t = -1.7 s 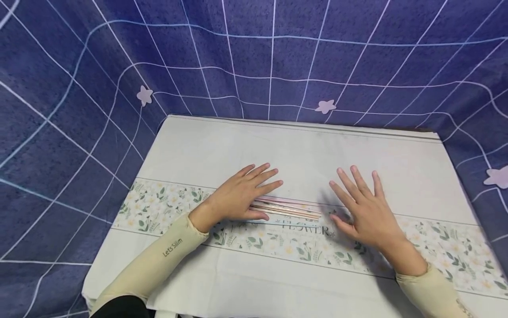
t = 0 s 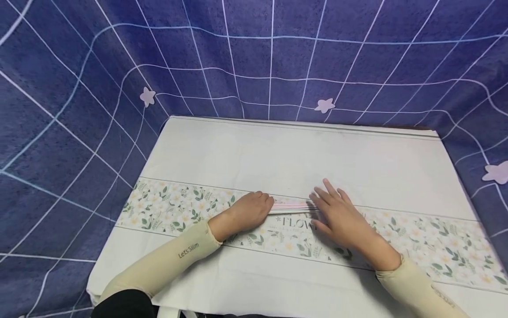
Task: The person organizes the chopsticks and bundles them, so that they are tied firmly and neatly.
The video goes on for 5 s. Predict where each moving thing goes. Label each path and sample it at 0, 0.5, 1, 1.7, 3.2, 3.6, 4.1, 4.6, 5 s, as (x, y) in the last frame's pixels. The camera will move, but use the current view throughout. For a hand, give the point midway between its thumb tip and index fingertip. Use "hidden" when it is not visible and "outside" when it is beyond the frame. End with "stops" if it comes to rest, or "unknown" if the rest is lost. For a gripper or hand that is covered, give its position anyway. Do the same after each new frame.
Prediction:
bunch of pastel chopsticks: (283, 206) (284, 207) (292, 207) (301, 201) (293, 197) (288, 197) (297, 197) (287, 200) (286, 201)
left hand: (264, 204) (264, 209) (271, 210) (269, 204) (279, 203) (276, 203) (277, 201) (262, 204) (259, 208)
right hand: (306, 208) (300, 210) (308, 212) (333, 177) (320, 204) (307, 186) (326, 177) (335, 189) (347, 222)

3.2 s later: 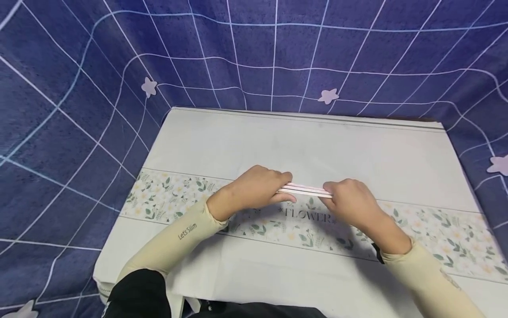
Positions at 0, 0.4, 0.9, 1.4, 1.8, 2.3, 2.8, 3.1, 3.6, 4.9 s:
bunch of pastel chopsticks: (296, 189) (291, 189) (300, 189) (290, 191) (289, 193) (291, 186) (284, 162) (279, 158) (284, 165) (285, 170)
yellow rubber band: hidden hidden hidden hidden hidden (339, 193) (314, 185) (315, 172) (313, 180) (327, 179)
left hand: (282, 195) (279, 194) (280, 193) (265, 196) (262, 199) (266, 193) (265, 172) (260, 168) (264, 175) (267, 181)
right hand: (323, 196) (310, 177) (330, 168) (338, 181) (350, 214) (334, 193) (307, 226) (314, 204) (309, 210) (323, 196)

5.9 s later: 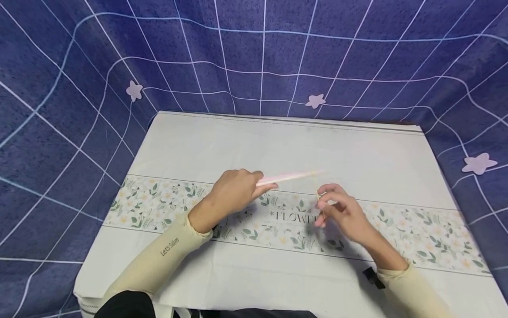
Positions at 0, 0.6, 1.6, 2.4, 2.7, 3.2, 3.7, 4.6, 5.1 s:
bunch of pastel chopsticks: (279, 178) (286, 197) (267, 164) (279, 181) (278, 181) (280, 179) (291, 193) stops
yellow rubber band: (319, 184) (321, 199) (303, 180) (310, 188) (311, 188) (313, 185) (323, 198) stops
left hand: (259, 190) (265, 202) (249, 176) (261, 190) (261, 190) (261, 189) (264, 200) stops
right hand: (311, 209) (312, 198) (298, 203) (302, 208) (304, 208) (309, 207) (319, 197) (319, 188) (323, 187)

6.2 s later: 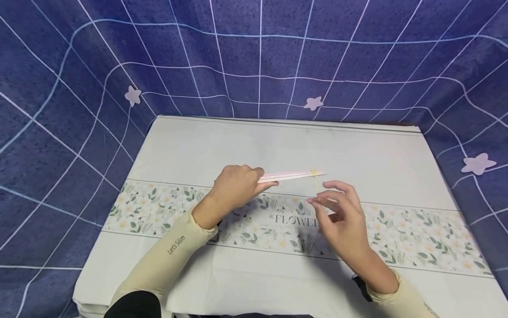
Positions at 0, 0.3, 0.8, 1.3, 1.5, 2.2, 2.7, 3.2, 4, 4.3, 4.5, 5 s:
bunch of pastel chopsticks: (281, 177) (282, 184) (280, 185) (280, 184) (283, 190) (292, 195) (289, 198) (290, 192) (296, 194) (294, 197) (294, 193) (293, 198)
yellow rubber band: (315, 179) (317, 183) (314, 183) (312, 180) (317, 189) (320, 198) (326, 202) (327, 196) (338, 199) (338, 201) (338, 202) (337, 205)
left hand: (258, 186) (258, 192) (258, 193) (257, 193) (258, 197) (263, 200) (269, 202) (261, 199) (264, 195) (271, 196) (264, 172) (254, 160)
right hand: (311, 201) (319, 190) (315, 195) (319, 191) (314, 192) (325, 178) (312, 178) (313, 179) (327, 170) (316, 177) (317, 178) (326, 173)

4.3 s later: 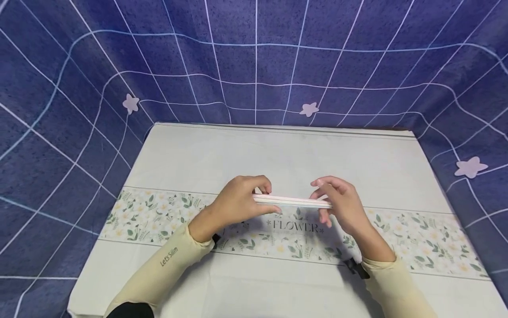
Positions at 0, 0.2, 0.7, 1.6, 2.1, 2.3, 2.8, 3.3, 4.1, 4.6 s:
bunch of pastel chopsticks: (291, 201) (291, 198) (290, 202) (295, 203) (291, 197) (293, 197) (295, 206) (293, 201) (291, 212) (290, 211)
yellow rubber band: (334, 205) (334, 206) (333, 209) (327, 202) (324, 198) (324, 199) (317, 209) (313, 204) (310, 215) hidden
left hand: (268, 201) (260, 177) (251, 165) (272, 202) (255, 204) (254, 203) (253, 209) (253, 208) (256, 214) (261, 214)
right hand: (312, 181) (313, 182) (322, 177) (317, 178) (321, 193) (320, 201) (305, 210) (308, 205) (298, 215) (286, 213)

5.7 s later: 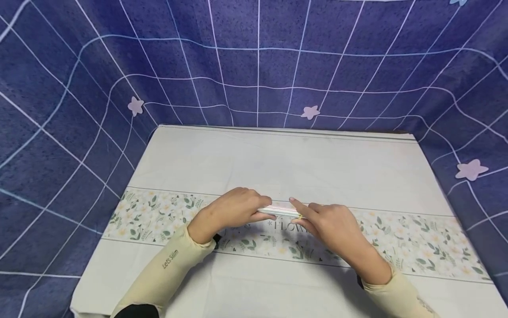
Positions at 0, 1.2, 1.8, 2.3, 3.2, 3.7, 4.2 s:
yellow rubber band: hidden (299, 214) (294, 219) (293, 214) (291, 215) (289, 210) (289, 207)
left hand: (263, 218) (263, 218) (266, 222) (264, 218) (267, 219) (265, 215) (260, 179)
right hand: (287, 212) (291, 217) (280, 218) (286, 217) (284, 213) (312, 199) (317, 193)

